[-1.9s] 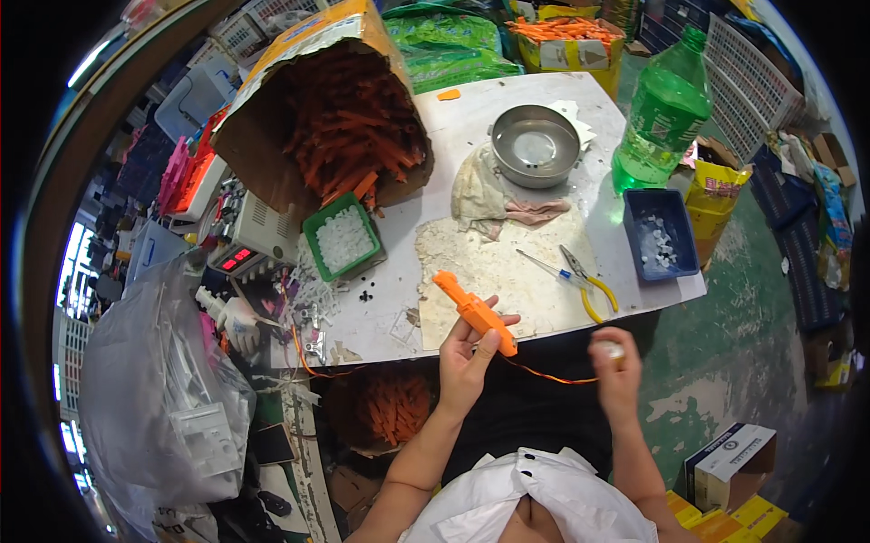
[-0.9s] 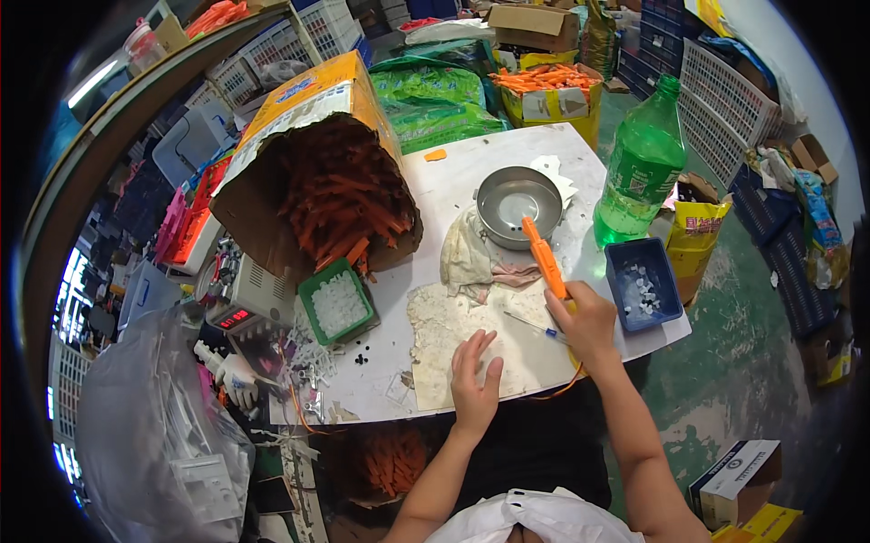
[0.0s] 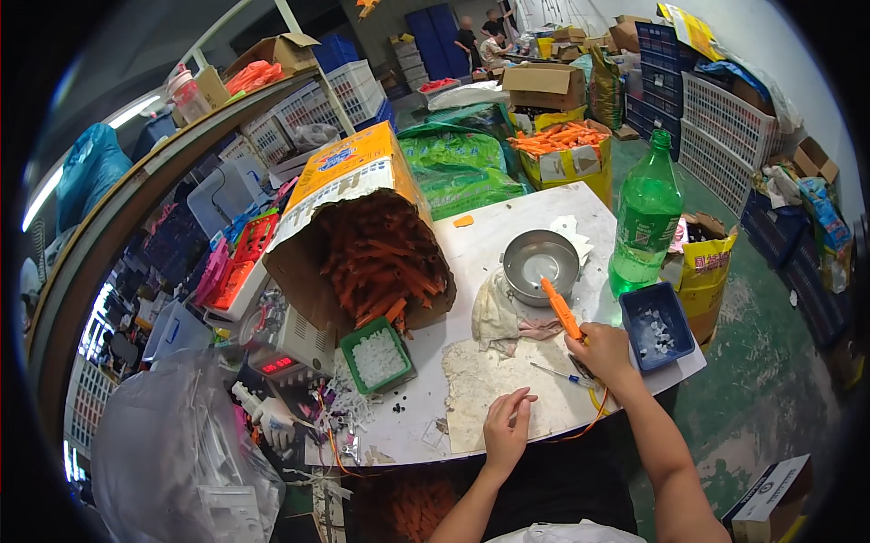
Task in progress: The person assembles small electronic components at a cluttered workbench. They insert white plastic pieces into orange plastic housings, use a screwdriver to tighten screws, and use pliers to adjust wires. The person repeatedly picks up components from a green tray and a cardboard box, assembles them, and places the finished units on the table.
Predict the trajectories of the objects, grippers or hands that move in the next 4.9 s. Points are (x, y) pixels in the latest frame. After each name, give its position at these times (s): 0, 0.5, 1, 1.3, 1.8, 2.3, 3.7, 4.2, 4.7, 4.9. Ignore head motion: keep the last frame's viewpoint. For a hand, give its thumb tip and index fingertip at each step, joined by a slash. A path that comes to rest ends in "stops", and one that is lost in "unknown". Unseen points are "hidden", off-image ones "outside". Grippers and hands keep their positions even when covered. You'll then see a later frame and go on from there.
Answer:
orange plastic motor housing: (561, 310) (561, 310) (564, 307) (555, 337) hidden hidden hidden hidden hidden hidden
orange plastic motor housing: hidden hidden hidden hidden hidden hidden (521, 396) (494, 419) (518, 435) (525, 439)
orange wire with yellow plug: (593, 422) (593, 422) (596, 420) (581, 443) (540, 469) (542, 462) hidden (572, 476) (582, 470) (582, 470)
left hand: (526, 402)/(525, 390) (527, 402)/(529, 393) (529, 401)/(532, 392) (526, 414)/(507, 383) (407, 510)/(362, 507) (401, 303)/(394, 295) (531, 413)/(505, 380) (493, 430)/(505, 400) (517, 449)/(534, 430) (522, 453)/(540, 435)
right hand: (568, 340)/(583, 342) (567, 339)/(582, 340) (568, 333)/(583, 336) (568, 376)/(567, 380) (537, 469)/(546, 461) (546, 462)/(555, 456) (538, 430)/(558, 424) (583, 438)/(585, 438) (605, 421)/(610, 409) (572, 380)/(578, 367)

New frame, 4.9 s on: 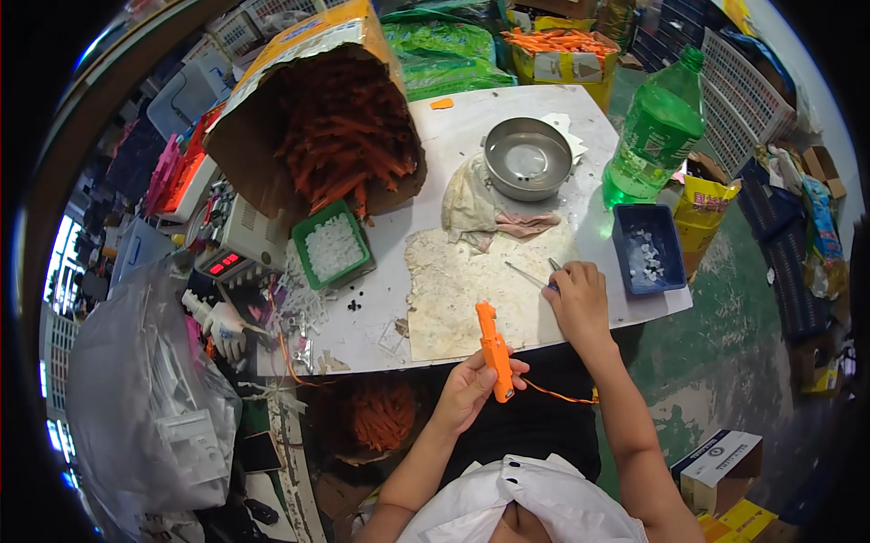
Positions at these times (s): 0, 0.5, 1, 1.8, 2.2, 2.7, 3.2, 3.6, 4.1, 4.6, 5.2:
orange plastic motor housing: (495, 353) (492, 356) (493, 360) (494, 350) (490, 350) (489, 345) (511, 356) (478, 340) (459, 337) (458, 341) (464, 346)
blue-handled screwdriver: (538, 281) (531, 334) (529, 339) (528, 356) (527, 356) (523, 376) (569, 309) (515, 319) (496, 332) (497, 335) (505, 344)
left hand: (491, 370)/(511, 350) (492, 377)/(502, 345) (494, 384)/(498, 349) (494, 375)/(492, 338) (492, 370)/(489, 336) (485, 363)/(491, 335) (504, 369)/(514, 346) (483, 355)/(465, 317) (458, 356)/(459, 322) (453, 356)/(458, 326) (455, 362)/(458, 332)
right hand: (550, 291)/(558, 278) (551, 345)/(547, 338) (552, 352)/(544, 346) (553, 361)/(542, 371) (545, 368)/(543, 353) (542, 379)/(533, 386) (566, 334)/(568, 323) (523, 333)/(515, 343) (533, 351)/(511, 330) (535, 355)/(512, 333) (534, 362)/(519, 344)

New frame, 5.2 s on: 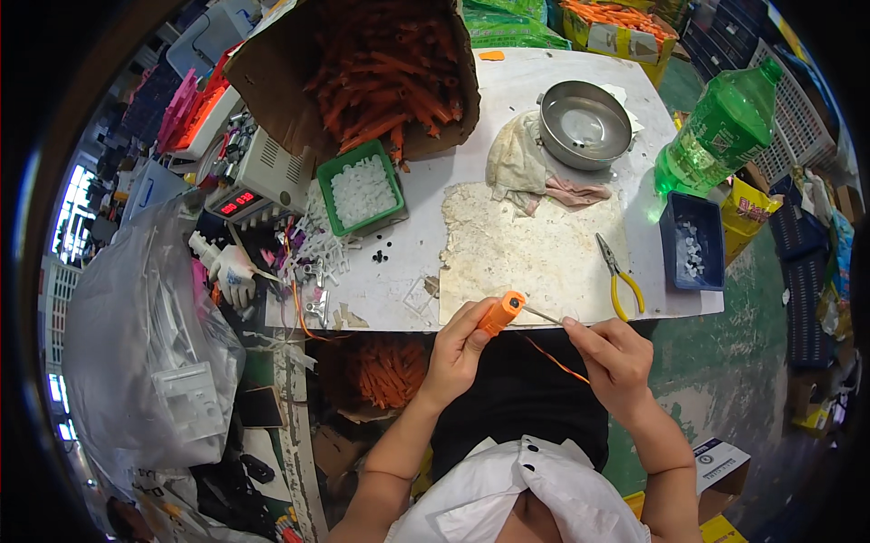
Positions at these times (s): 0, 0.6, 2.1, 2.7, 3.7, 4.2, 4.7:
orange plastic motor housing: (500, 314) (502, 317) (512, 319) (504, 288) (503, 269) (523, 292) (514, 299)
orange housing cover: hidden hidden hidden hidden hidden (540, 246) (559, 243)
blue-handled screwdriver: (551, 319) (549, 326) (549, 351) (557, 333) (632, 208) stops
left hand: (490, 331)/(495, 297) (495, 330)/(497, 301) (521, 330)/(520, 305) (511, 297)/(513, 275) (506, 279)/(503, 250) (473, 302)/(463, 268) (483, 315)/(482, 292)
right hand: (574, 341)/(565, 321) (571, 355)/(561, 329) (569, 362)/(559, 352) (578, 342)/(570, 333) (524, 297)/(525, 269) (553, 272)/(554, 244) (524, 316)/(524, 282)

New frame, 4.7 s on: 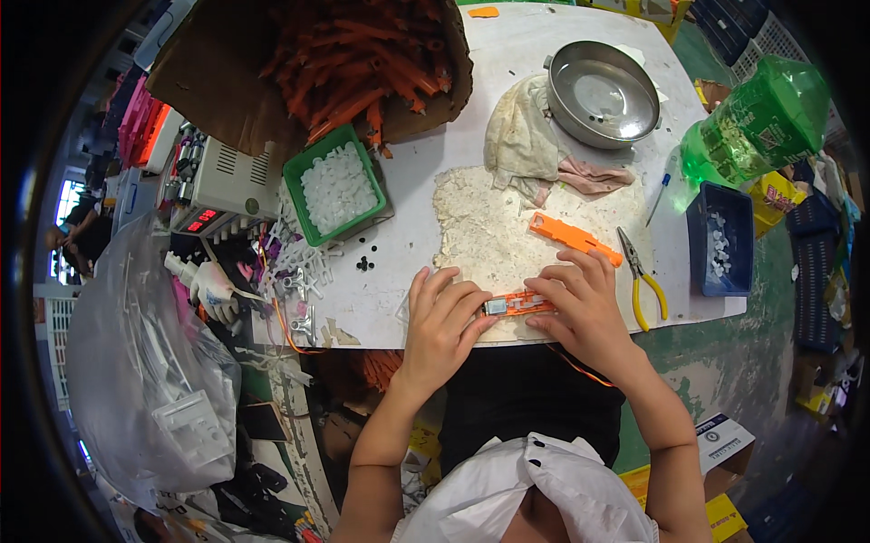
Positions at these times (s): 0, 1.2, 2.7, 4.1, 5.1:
orange plastic motor housing: (522, 304) (495, 303) (528, 302) stops
blue-handled screwdriver: (659, 195) (659, 195) (659, 195) (591, 370) (589, 387)
small gray motor: (495, 307) (482, 312) (557, 380) (550, 372) (567, 380)
left hand: (488, 321)/(486, 297) (485, 318)/(477, 299) (554, 381)/(568, 366) (556, 386)/(563, 356) (569, 390)/(575, 371)
right hand: (534, 324)/(534, 286) (511, 321)/(513, 293) (634, 279)/(644, 264) (603, 384)/(600, 365) (601, 410)/(598, 386)

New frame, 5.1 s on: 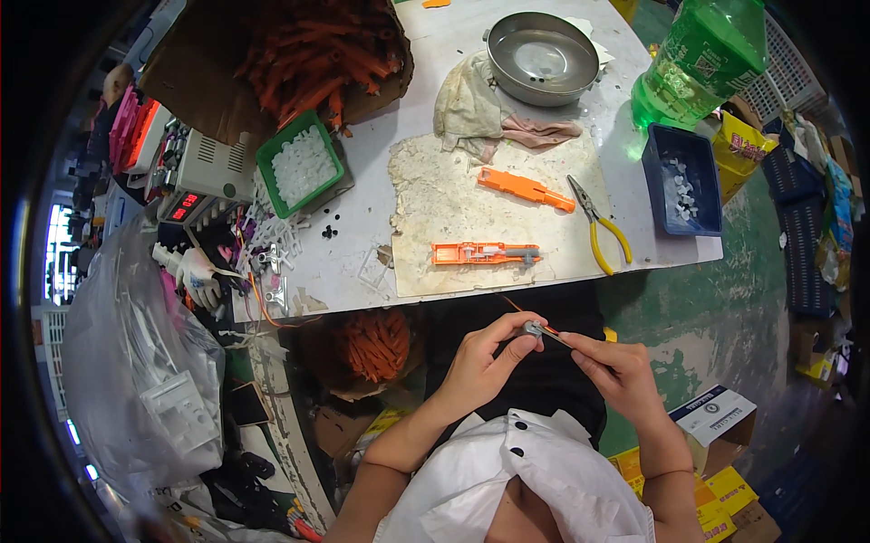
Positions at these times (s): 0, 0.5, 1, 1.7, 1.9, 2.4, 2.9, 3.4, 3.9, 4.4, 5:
blue-handled screwdriver: (559, 338) (586, 324) (685, 238) (595, 169) (626, 185) stops
small gray motor: (531, 329) (561, 311) (665, 212) (458, 263) (432, 278) (399, 270) (401, 272) (435, 228) (483, 205) (493, 211) (490, 230)
left hand: (535, 339)/(541, 322) (564, 318)/(570, 306) (669, 219)/(663, 215) (441, 265)/(463, 240) (431, 288)/(439, 255) (391, 276)/(406, 249) (391, 276)/(399, 256) (431, 241)/(425, 215) (485, 219)/(484, 198) (490, 227)/(491, 207) (501, 229)/(492, 215)
right hand: (574, 361)/(565, 334) (593, 343)/(590, 318) (684, 261)/(678, 244) (612, 206)/(603, 175) (547, 179)/(544, 163) (451, 171)/(458, 166) (461, 220)/(451, 239) (503, 216)/(498, 205) (526, 184)/(525, 176) (504, 211)/(514, 209) (524, 225)/(518, 226)

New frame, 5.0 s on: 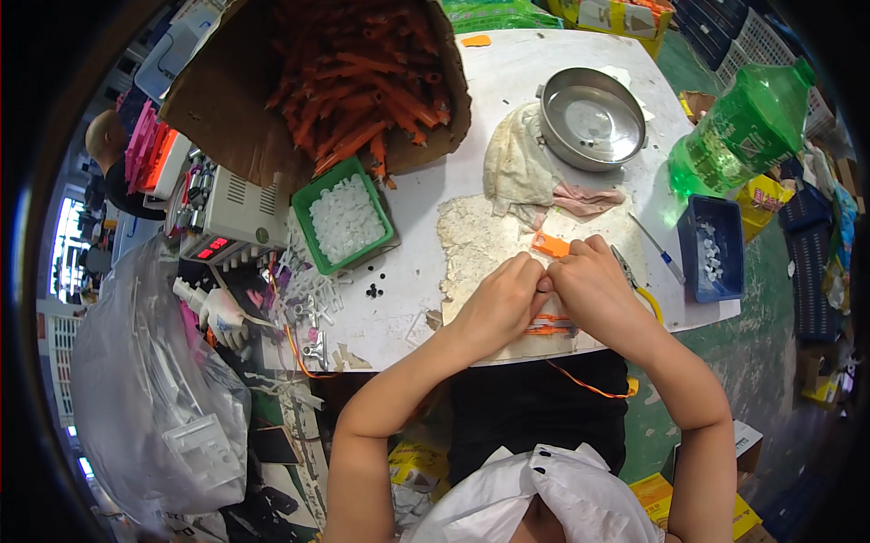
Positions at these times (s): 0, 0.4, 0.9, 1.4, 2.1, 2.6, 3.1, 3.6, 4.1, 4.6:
small gray motor: (541, 304) (541, 323) (541, 353) (537, 352) (511, 275) (519, 299) (529, 333) (563, 402) (545, 416) (495, 320)
left hand: (545, 296)/(538, 283) (547, 285)/(539, 276) (522, 353)/(543, 321) (522, 355)/(535, 326) (515, 287)/(514, 270) (519, 292)/(517, 275) (509, 335)/(521, 306) (524, 405)/(552, 381) (541, 431)/(551, 403) (493, 332)/(493, 311)
right hand: (566, 291)/(560, 292) (552, 276)/(557, 277) (553, 372)/(567, 361) (548, 372)/(559, 362) (516, 277)/(531, 274) (513, 281)/(528, 281) (548, 355)/(562, 341) (575, 410)/(585, 395) (559, 423)/(565, 411) (563, 360)/(571, 339)

